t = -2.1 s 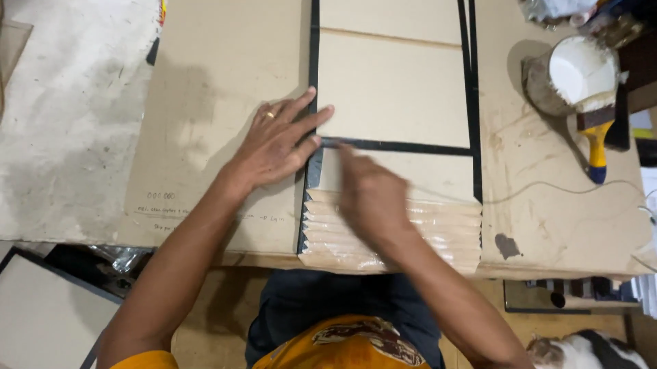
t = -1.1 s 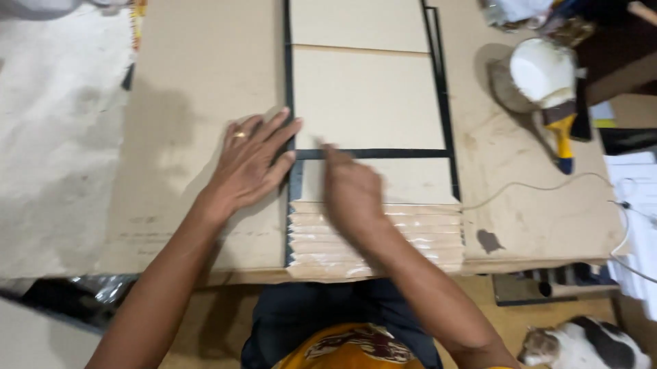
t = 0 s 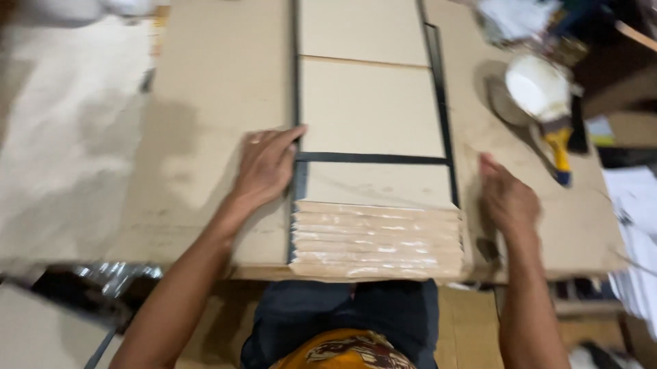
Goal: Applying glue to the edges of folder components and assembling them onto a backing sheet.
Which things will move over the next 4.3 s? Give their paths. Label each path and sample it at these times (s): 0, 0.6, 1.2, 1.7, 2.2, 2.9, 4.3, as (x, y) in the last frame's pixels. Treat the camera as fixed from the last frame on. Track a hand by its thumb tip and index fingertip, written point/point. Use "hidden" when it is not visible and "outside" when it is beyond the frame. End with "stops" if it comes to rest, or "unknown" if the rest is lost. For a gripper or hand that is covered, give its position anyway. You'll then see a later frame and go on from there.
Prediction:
black-edged folder cover: (365, 64) (385, 84) (279, 136) (88, 165) (99, 163) stops
black-edged folder cover: (375, 184) (375, 184) (375, 184) (375, 184) (370, 102) (381, 108) (365, 107)
red plastic folding tool: (485, 161) (506, 206) stops
left hand: (291, 146)/(306, 128) (324, 152)/(330, 139) (157, 197)/(163, 184) outside (260, 184)/(261, 168) (299, 175)/(282, 154) (284, 173)/(271, 149)
right hand: (489, 169)/(491, 165) (333, 168)/(336, 134) (404, 195)/(398, 181) (235, 280)/(203, 264) (458, 193)/(458, 190) (455, 191)/(461, 183) (378, 222)/(366, 208)

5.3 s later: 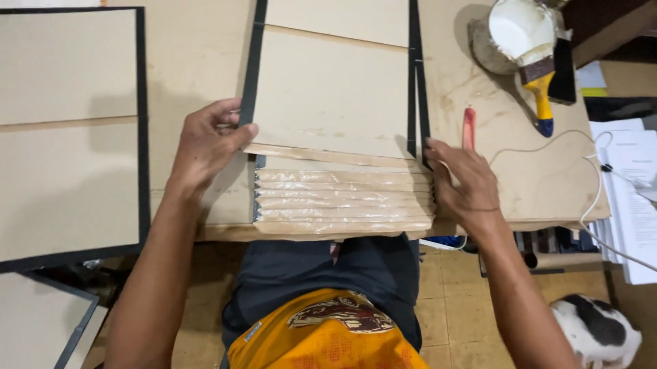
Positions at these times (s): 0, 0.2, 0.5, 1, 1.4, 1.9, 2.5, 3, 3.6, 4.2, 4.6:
black-edged folder cover: (336, 46) (335, 44) (334, 45) (351, 39) (351, 43) (355, 43) (348, 32) (358, 30) (371, 107) (337, 19) (331, 27)
red plastic folding tool: (469, 131) (469, 131) (469, 131) (469, 131) (469, 131) (469, 131) (469, 131) (469, 131) (471, 126) (472, 122) (450, 118)
left hand: (250, 128)/(239, 103) (250, 129)/(236, 103) (251, 128)/(237, 99) (283, 139)/(292, 127) (273, 143)/(260, 161) (289, 154)/(289, 157) (263, 61)/(246, 30) (280, 84)/(270, 75) (209, 85)/(206, 50) (307, 125)/(294, 83) (365, 141)/(362, 103)
right hand: (430, 166)/(427, 145) (431, 156)/(411, 145) (430, 159)/(408, 151) (435, 118)/(451, 104) (435, 124)/(449, 108) (432, 101)/(443, 90) (423, 118)/(432, 116) (419, 102)/(439, 101) (495, 117)/(494, 107) (468, 132)/(492, 115) (452, 157)/(449, 136)

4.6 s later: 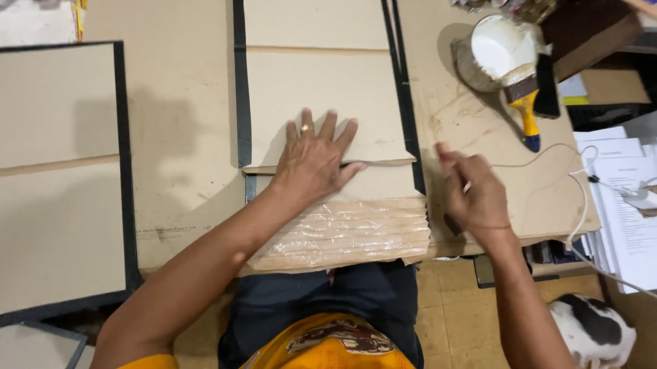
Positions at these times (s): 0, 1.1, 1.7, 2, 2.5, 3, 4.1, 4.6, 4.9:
red plastic folding tool: (442, 154) (393, 137) (351, 147) (336, 145) (348, 131) (262, 170) (277, 148) (406, 138) (413, 148)
left hand: (357, 167)/(353, 128) (337, 158)/(343, 131) (315, 158)/(318, 130) (308, 153)/(314, 128) (289, 164)/(283, 128) (257, 167)/(264, 132) (244, 170)/(253, 127) (248, 165)/(254, 128) (254, 161)/(254, 127)
right hand: (445, 178)/(441, 158) (392, 166)/(394, 153) (364, 171)/(366, 167) (363, 173)/(350, 152) (352, 159)/(358, 148) (305, 195)/(287, 166) (313, 174)/(301, 142) (411, 156)/(410, 133) (416, 164)/(419, 148)

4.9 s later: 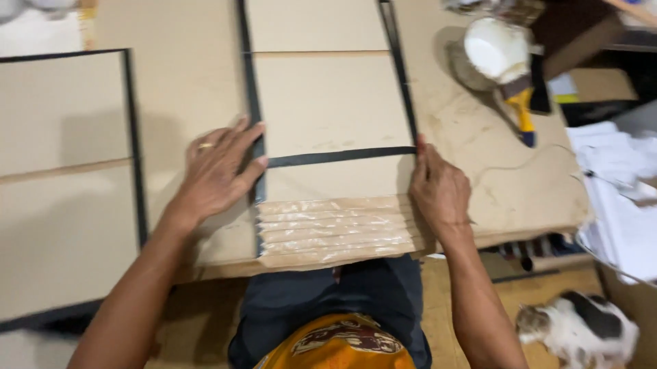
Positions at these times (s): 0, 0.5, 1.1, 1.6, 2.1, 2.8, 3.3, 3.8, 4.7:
black-edged folder cover: (322, 55) (324, 55) (324, 58) (321, 61) (317, 62) (243, 91) outside (19, 189) (19, 189)
black-edged folder cover: (337, 179) (337, 179) (337, 179) (337, 179) (337, 179) (337, 179) (337, 179) (337, 179) (338, 91)
red plastic folding tool: (421, 144) (349, 138) (464, 188) stops
left hand: (265, 161)/(264, 129) (257, 153)/(266, 132) (253, 166)/(254, 145) (324, 186)/(325, 168) (241, 159)/(236, 136) (123, 148)/(119, 141) outside outside (249, 164)/(237, 140)
right hand: (420, 162)/(422, 147) (357, 162)/(349, 138) (423, 139)/(421, 128) (412, 148)/(421, 136) (418, 152)/(413, 143) (369, 176)/(375, 160) (408, 185)/(414, 175) (429, 187)/(429, 178) (414, 194)/(406, 184)

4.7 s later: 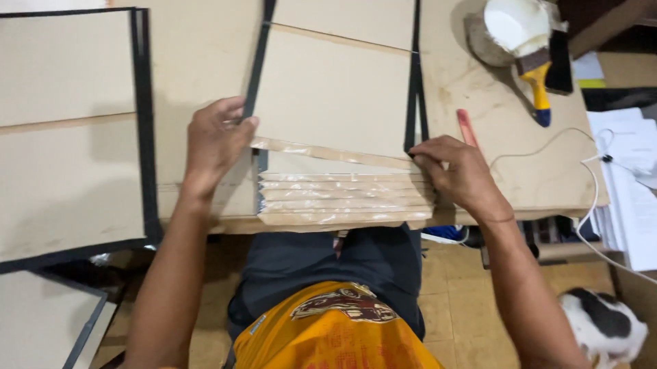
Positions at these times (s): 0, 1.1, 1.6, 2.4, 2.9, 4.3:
black-edged folder cover: (341, 49) (343, 48) (342, 46) (353, 20) (368, 135) (351, 16)
red plastic folding tool: (467, 130) hidden hidden hidden hidden (402, 118)
left hand: (252, 124)/(241, 101) (278, 147)/(287, 141) (274, 147)/(282, 153) (264, 107)/(254, 108) (242, 125)/(256, 113) (375, 134)/(377, 114)
right hand: (412, 158)/(404, 147) (428, 118)/(439, 97) (426, 121)/(446, 97) (420, 118)/(433, 129) (491, 127)/(496, 110) (412, 142)/(412, 129)

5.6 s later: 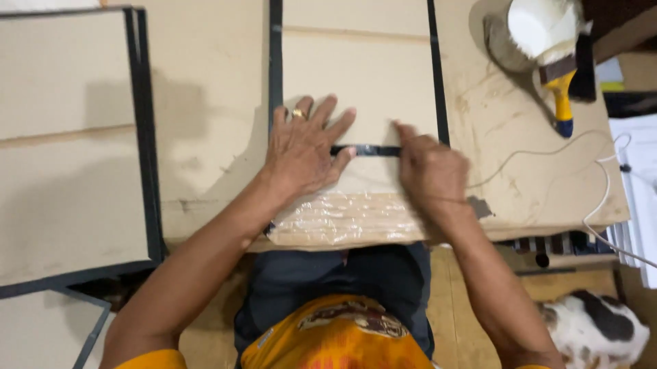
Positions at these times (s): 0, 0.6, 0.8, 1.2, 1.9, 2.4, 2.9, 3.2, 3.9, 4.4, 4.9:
black-edged folder cover: (356, 43) (355, 43) (350, 37) (350, 44) (348, 43) (350, 43) (354, 39) (358, 40) (352, 38) (358, 36) (373, 95)
red plastic folding tool: (397, 126) (379, 127) (340, 147) (328, 142) (289, 146) (276, 138) (395, 132) (466, 147) (468, 129) (481, 148) (506, 183)
left hand: (349, 153)/(351, 119) (323, 152)/(327, 118) (317, 147)/(323, 117) (292, 152)/(298, 118) (271, 153)/(286, 117) (265, 152)/(285, 115) (276, 154)/(286, 117) (277, 150)/(286, 113) (273, 144)/(283, 115) (266, 148)/(265, 120) (246, 90)/(247, 65)
right hand: (398, 134)/(410, 146) (378, 134)/(387, 144) (352, 163)/(347, 148) (334, 158)/(330, 143) (298, 171)/(290, 146) (284, 162)/(280, 138) (403, 155)/(396, 130) (464, 157)/(467, 142) (468, 144)/(467, 126) (447, 130)/(454, 117) (628, 84)/(615, 69)

